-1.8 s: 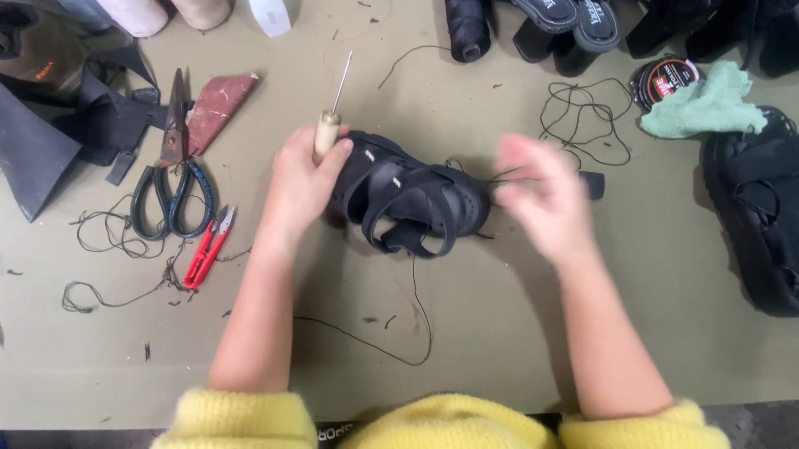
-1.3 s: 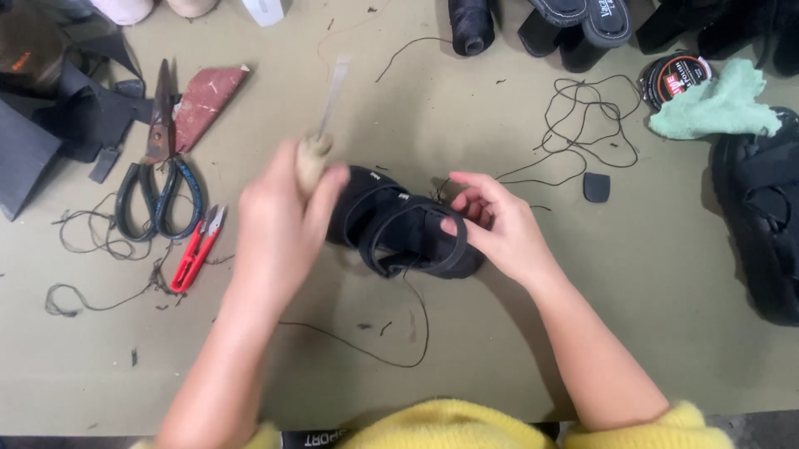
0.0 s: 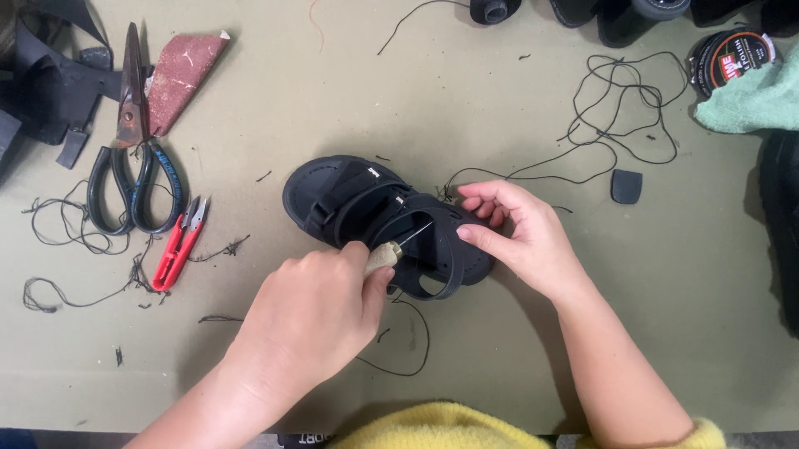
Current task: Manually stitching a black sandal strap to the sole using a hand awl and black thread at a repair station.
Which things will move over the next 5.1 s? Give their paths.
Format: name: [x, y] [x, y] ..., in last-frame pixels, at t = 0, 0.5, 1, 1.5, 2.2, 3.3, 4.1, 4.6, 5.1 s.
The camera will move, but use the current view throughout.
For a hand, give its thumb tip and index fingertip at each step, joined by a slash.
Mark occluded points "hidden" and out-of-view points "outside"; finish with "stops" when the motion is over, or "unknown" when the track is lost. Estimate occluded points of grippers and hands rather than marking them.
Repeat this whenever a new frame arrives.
black strap sandal: [381, 218] [386, 219] [402, 231] [400, 221] [390, 218] [386, 214] [385, 213] [371, 215] [374, 218]
wooden-handled awl: [387, 254] [395, 250] [396, 266] [386, 269] [377, 280] [380, 280] [353, 299] [318, 333] [326, 318]
left hand: [380, 275]/[346, 294] [387, 273]/[355, 289] [372, 285]/[355, 283] [330, 254]/[351, 251] [381, 287]/[334, 270] [381, 281]/[338, 268] [351, 316]/[340, 279] [310, 333]/[314, 326] [328, 325]/[325, 322]
right hand: [461, 233]/[459, 197] [466, 232]/[460, 202] [445, 336]/[476, 277] [430, 323]/[457, 287] [434, 311]/[453, 284] [438, 303]/[453, 286] [439, 299]/[453, 283] [436, 292]/[446, 278] [437, 297]/[444, 275]

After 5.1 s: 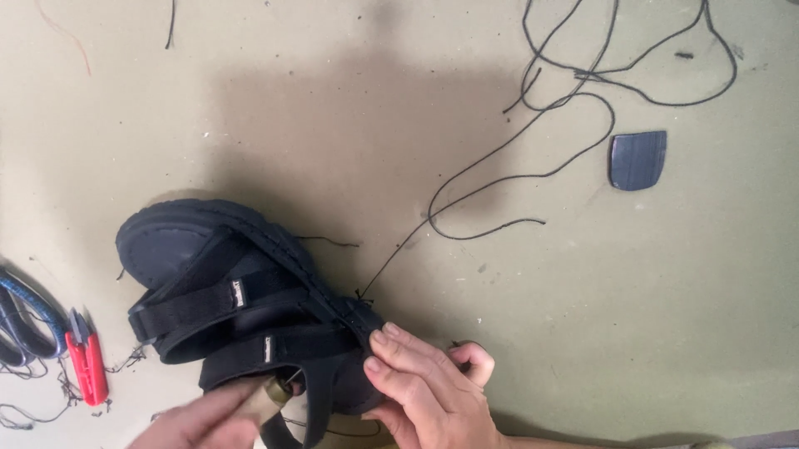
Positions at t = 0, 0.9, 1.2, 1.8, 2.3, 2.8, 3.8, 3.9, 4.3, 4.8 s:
black strap sandal: [250, 318] [260, 306] [263, 296] [259, 313] [262, 345] [277, 324] [262, 352] [265, 350] [260, 354] [267, 345]
wooden-handled awl: [270, 395] [288, 386] [314, 362] [293, 369] [238, 402] [286, 379] [276, 398] [278, 396] [279, 398] [284, 391]
black stitching thread: [468, 193] [468, 193] [468, 193] [468, 193] [468, 193] [486, 215] [460, 166] [463, 164] [431, 252] [403, 316]
left hand: [265, 418]/[277, 389] [295, 402]/[251, 407] [316, 382]/[282, 374] [292, 390]/[273, 386] [247, 411]/[244, 392] [288, 384]/[273, 388] [274, 421]/[289, 393] [287, 417]/[291, 391] [277, 423]/[296, 395] [283, 414]/[303, 392]
right hand: [363, 396]/[367, 364] [375, 388]/[365, 349] [373, 392]/[365, 350] [362, 410]/[360, 359] outside/[347, 377] [467, 325]/[471, 323] [414, 134]/[387, 151] [406, 155]/[378, 142] [385, 349]/[376, 345] [370, 415]/[370, 405]

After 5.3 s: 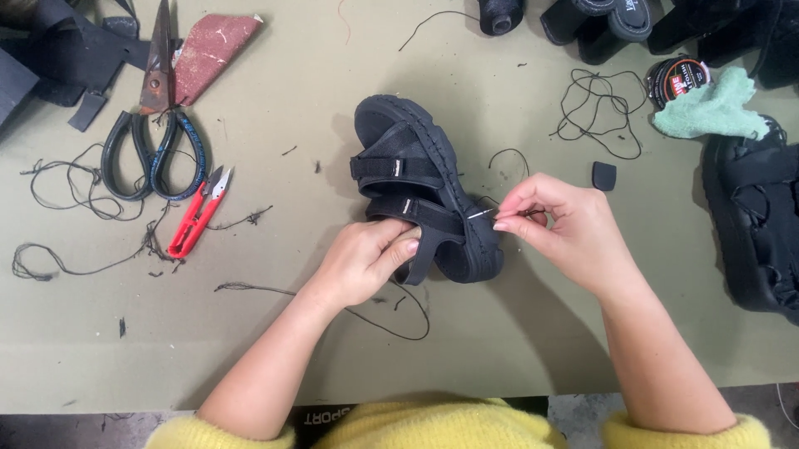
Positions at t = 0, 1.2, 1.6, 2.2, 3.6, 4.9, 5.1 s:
black strap sandal: [422, 191] [424, 168] [419, 173] [416, 177] stops
wooden-handled awl: [409, 234] [447, 224] [443, 224] [439, 231] [443, 242] [437, 249] [435, 250]
black stitching thread: [497, 206] [523, 148] [523, 148] [523, 148] [520, 150] [518, 153] [513, 153]
left hand: [416, 239]/[407, 252] [447, 204]/[463, 235] [460, 234]/[438, 224] [449, 234]/[449, 249] [444, 243]/[449, 267] [436, 253]/[440, 271] [439, 263]/[434, 269]
right hand: [499, 221]/[502, 210] [502, 189]/[519, 169] [503, 190]/[511, 171] [501, 191]/[504, 174] [510, 189]/[502, 171] [511, 195]/[500, 179] [512, 194]/[499, 179]

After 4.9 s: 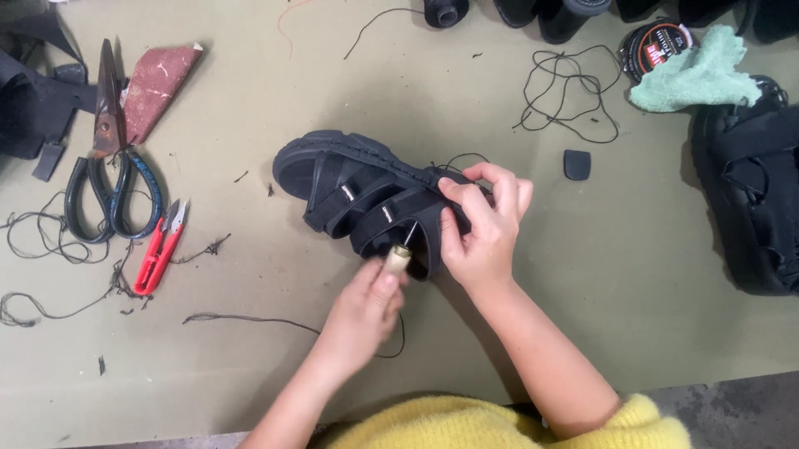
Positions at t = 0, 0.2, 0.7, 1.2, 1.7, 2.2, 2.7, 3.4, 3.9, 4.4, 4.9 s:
black strap sandal: [372, 196] [373, 194] [372, 191] [374, 188] [378, 187] [391, 181] stops
wooden-handled awl: [396, 262] [398, 261] [393, 265] [392, 284] [368, 323] [335, 256] [261, 219] [289, 277] stops
black stitching thread: [464, 156] [464, 155] [464, 153] [419, 216] [406, 250] [395, 208] [386, 300] [410, 206] [411, 212] [422, 205] [295, 201]
left hand: [388, 270]/[400, 285] [398, 277]/[397, 282] [391, 281]/[388, 282] [379, 282]/[398, 311] [359, 339]/[373, 353] [325, 284]/[319, 253] [267, 238]/[247, 224] [389, 209]/[394, 204] [395, 205]/[398, 214] [413, 206]/[416, 214] unknown
right hand: [456, 203]/[442, 188] [456, 203]/[442, 188] [455, 203]/[441, 185] [455, 200]/[443, 183] [457, 193]/[450, 174] [447, 208]/[450, 207] [458, 203]/[452, 181] [459, 215]/[449, 219] [439, 206]/[450, 214] [421, 207]/[426, 201] [424, 212]/[427, 212]

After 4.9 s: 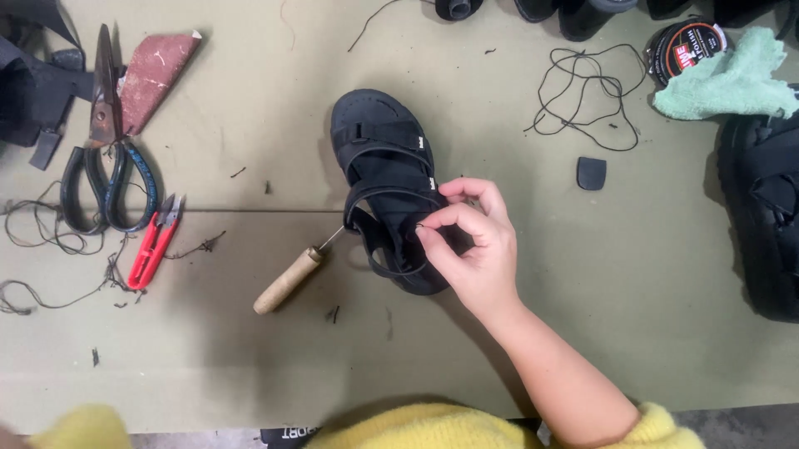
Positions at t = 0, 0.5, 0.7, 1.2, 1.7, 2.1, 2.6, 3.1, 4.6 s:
black stitching thread: [287, 211] [423, 229] [421, 230] [421, 229] [413, 235] [396, 239] [387, 235] [389, 224] [402, 241]
right hand: [422, 229]/[424, 229] [427, 232]/[433, 234] [427, 233]/[433, 232] [428, 228]/[434, 228] [417, 231]/[418, 238] [404, 234]/[398, 249] [408, 238]/[386, 241] [391, 232]/[385, 217] outside

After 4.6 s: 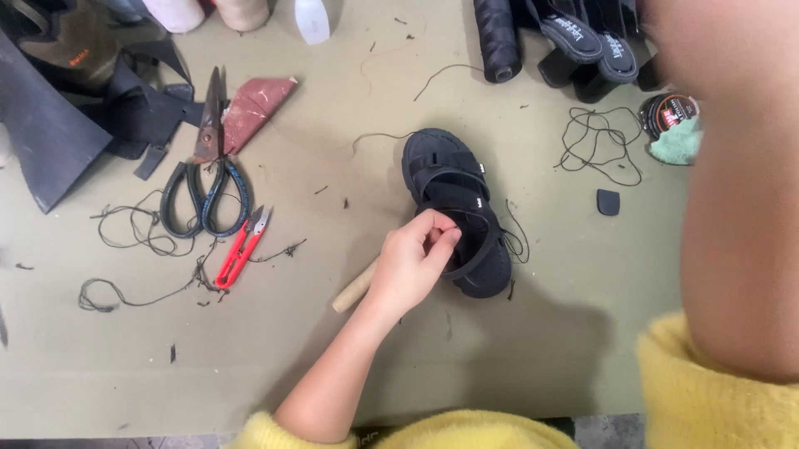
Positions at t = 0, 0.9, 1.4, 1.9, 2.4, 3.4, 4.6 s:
black strap sandal: [457, 206] [459, 210] [459, 211] [455, 212] [456, 212] [455, 213] [460, 227]
black stitching thread: [506, 231] [513, 233] [511, 231] [523, 235] [509, 233] [517, 234] [545, 234]
left hand: [451, 235]/[454, 237] [429, 251]/[454, 180] [431, 252]/[469, 187] [421, 249]/[461, 192] [423, 243]/[469, 191] [423, 244]/[467, 189] [501, 168]/[493, 155]
right hand: [564, 18]/[561, 15] [516, 247]/[518, 245] [515, 235]/[511, 239] [533, 234]/[530, 221] [513, 234]/[512, 242] [526, 233]/[521, 251] [584, 233]/[576, 244]

